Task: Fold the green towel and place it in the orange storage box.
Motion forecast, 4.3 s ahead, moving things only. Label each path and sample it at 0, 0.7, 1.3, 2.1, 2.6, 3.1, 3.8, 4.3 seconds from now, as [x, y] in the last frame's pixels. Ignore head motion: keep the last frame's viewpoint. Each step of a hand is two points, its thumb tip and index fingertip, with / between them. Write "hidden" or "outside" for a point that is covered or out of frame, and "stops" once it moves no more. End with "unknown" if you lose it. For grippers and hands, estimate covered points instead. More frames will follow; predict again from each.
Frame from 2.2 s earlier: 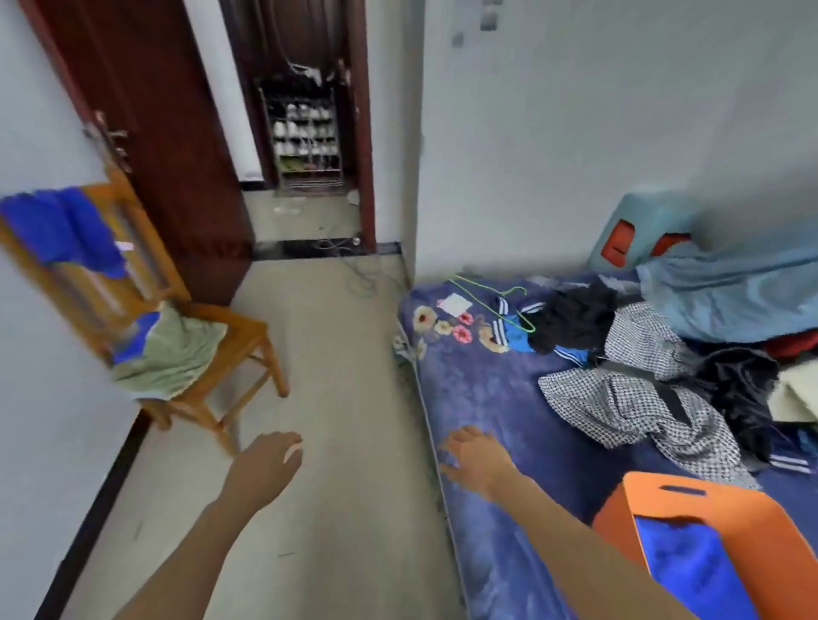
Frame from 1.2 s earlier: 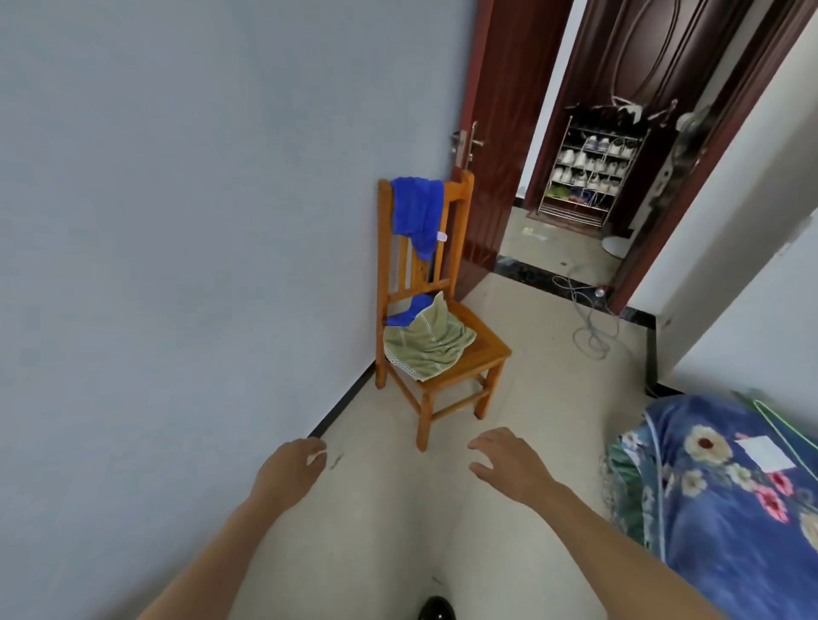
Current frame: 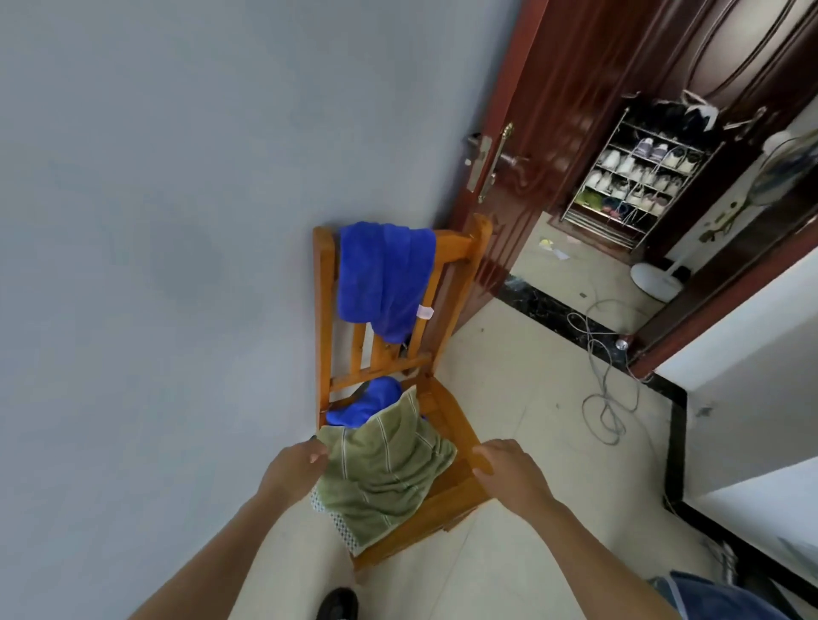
green towel: [381, 470] [381, 470] [389, 460] [405, 450] [469, 429] [478, 438] [492, 417] [509, 419]
left hand: [324, 451]/[328, 461] [343, 438]/[342, 439] [379, 447]/[376, 448] [427, 427]/[408, 405] [448, 413]/[459, 406] [477, 380]/[480, 379] [492, 333]/[506, 332] [481, 323]/[495, 328]
right hand: [472, 459]/[468, 440] [435, 390]/[427, 388] [415, 397]/[404, 380] [440, 403]/[440, 403] [471, 371]/[479, 371] [500, 355]/[507, 359] [525, 344]/[531, 356] [520, 373]/[525, 366]

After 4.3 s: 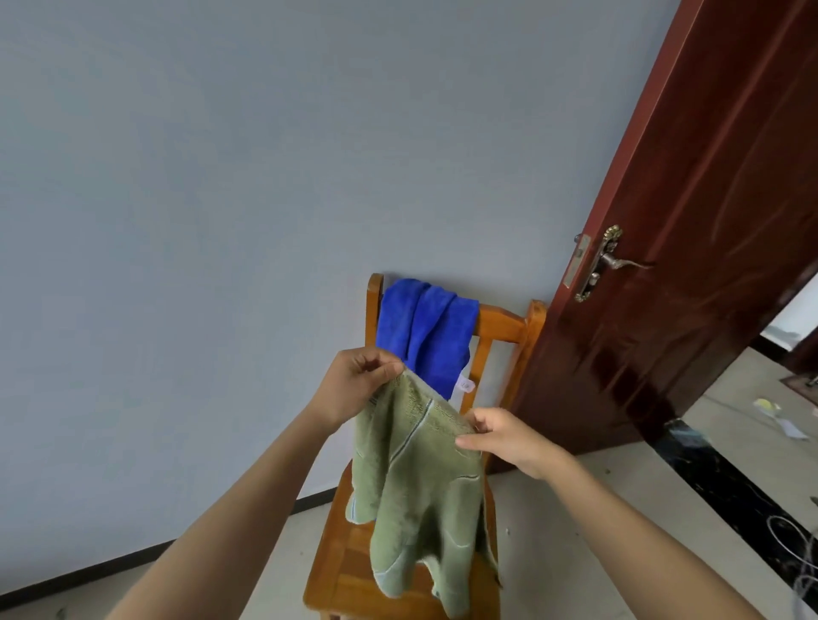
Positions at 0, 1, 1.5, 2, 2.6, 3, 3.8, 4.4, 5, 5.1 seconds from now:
green towel: [419, 486] [394, 482] [403, 485] [419, 503] [438, 513] [419, 472] [428, 442] [428, 399] [446, 302] [447, 322]
left hand: [401, 363]/[405, 369] [384, 458]/[378, 462] [369, 470]/[356, 475] [398, 529]/[391, 477] [410, 438]/[412, 450] [335, 415]/[364, 424] [345, 373]/[352, 374] [350, 290]/[357, 294] [339, 180]/[362, 178] [343, 223]/[367, 226]
right hand: [450, 444]/[456, 438] [431, 425]/[436, 404] [387, 526]/[394, 520] [403, 475]/[408, 485] [427, 505]/[430, 482] [485, 464]/[476, 448] [499, 397]/[504, 396] [554, 308]/[542, 301] [580, 224]/[572, 215] [568, 258]/[566, 251]

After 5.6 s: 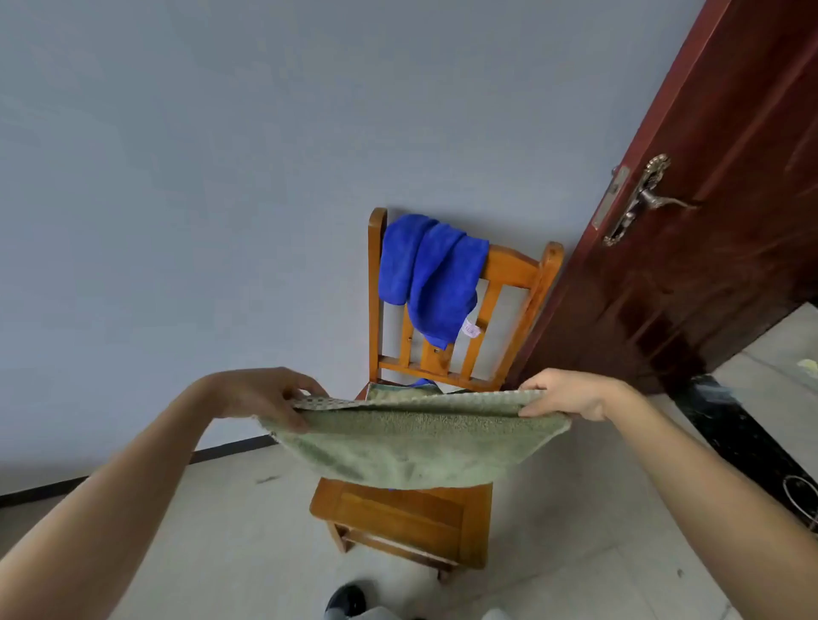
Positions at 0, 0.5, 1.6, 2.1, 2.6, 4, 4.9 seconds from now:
green towel: [415, 441] [410, 469] [404, 455] [406, 453] [407, 446] [409, 429] [405, 473]
left hand: [309, 429]/[329, 411] [313, 470]/[323, 463] [366, 388]/[366, 392] [379, 389]/[380, 390] [387, 388]/[387, 382] [337, 395]/[330, 391] [318, 438]/[303, 433]
right hand: [517, 417]/[513, 413] [487, 471]/[485, 468] [462, 418]/[461, 422] [463, 403]/[464, 407] [459, 400]/[459, 400] [502, 428]/[498, 409] [520, 462]/[522, 454]

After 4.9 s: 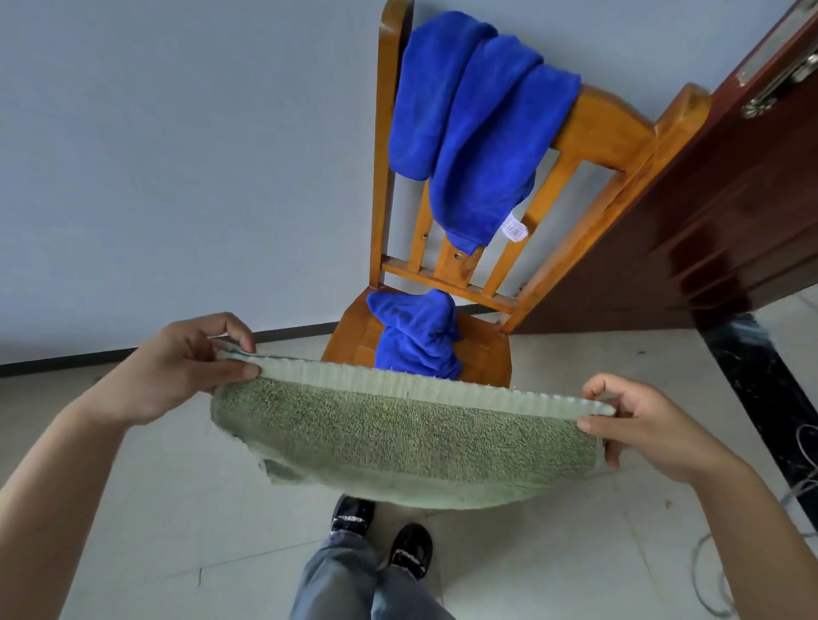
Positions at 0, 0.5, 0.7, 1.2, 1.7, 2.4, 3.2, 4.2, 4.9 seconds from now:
green towel: [409, 432] [411, 392] [414, 388] [412, 401] [408, 402] [409, 411] [409, 415] [412, 419] [423, 423]
left hand: [271, 376]/[254, 361] [338, 324]/[345, 315] [339, 320]/[346, 312] [316, 411]/[323, 398] [311, 418]/[322, 409] [324, 426]/[335, 419] [350, 422]/[352, 394] [348, 459]/[348, 428] [376, 440]/[378, 429]
right hand: [574, 425]/[582, 416] [525, 364]/[530, 359] [524, 363]/[528, 358] [503, 431]/[505, 421] [497, 437]/[504, 429] [492, 452]/[497, 433] [467, 452]/[470, 427] [483, 456]/[487, 458] [437, 433]/[447, 433]

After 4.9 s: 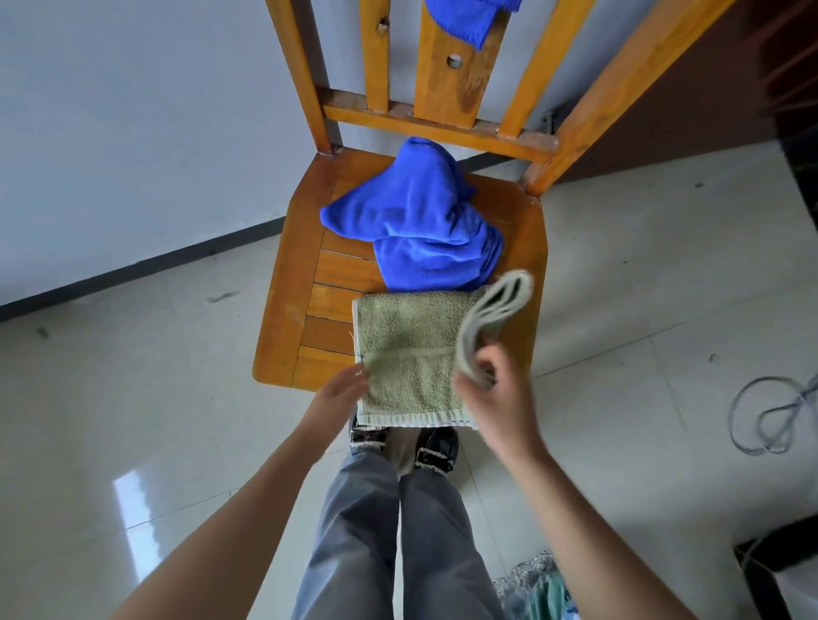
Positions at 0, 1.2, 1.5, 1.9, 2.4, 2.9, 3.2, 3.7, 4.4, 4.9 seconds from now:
green towel: [428, 355] [414, 350] [414, 346] [419, 370] hidden hidden hidden hidden hidden hidden
left hand: [368, 382]/[370, 363] [389, 403]/[402, 365] [378, 404]/[388, 378] [354, 408]/[370, 360] unknown
right hand: [451, 376]/[466, 377] [450, 416]/[430, 383] [450, 418]/[435, 395] [485, 393]/[447, 376] unknown

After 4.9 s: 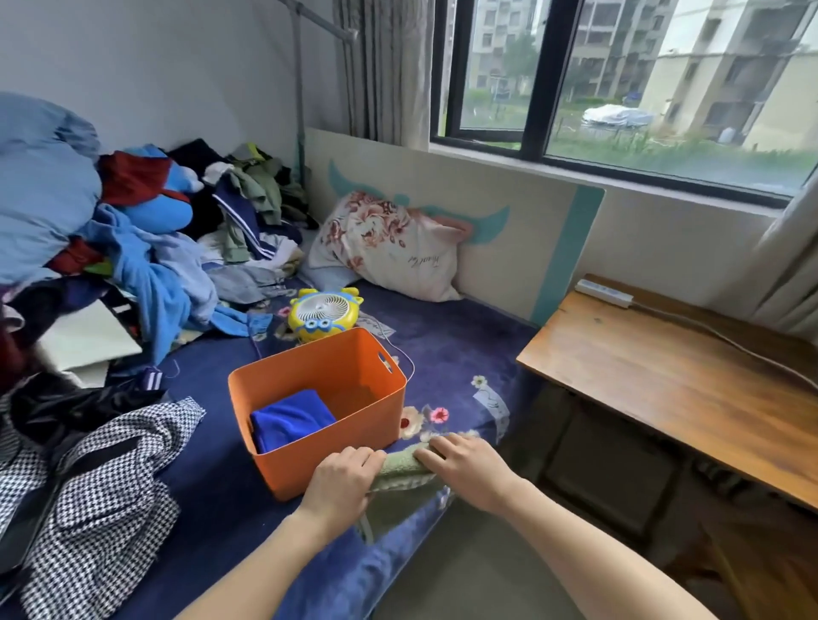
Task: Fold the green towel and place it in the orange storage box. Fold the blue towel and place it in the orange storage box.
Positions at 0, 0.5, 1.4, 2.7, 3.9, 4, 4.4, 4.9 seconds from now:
green towel: [401, 479] [362, 363] [342, 367] [356, 392] hidden hidden hidden hidden
left hand: [364, 523]/[384, 466] [331, 399]/[348, 356] [323, 370]/[327, 359] [345, 410]/[343, 416] outside outside outside unknown
right hand: [448, 485]/[424, 457] [392, 360]/[378, 355] [356, 344]/[341, 345] [373, 391]/[371, 397] outside outside outside unknown

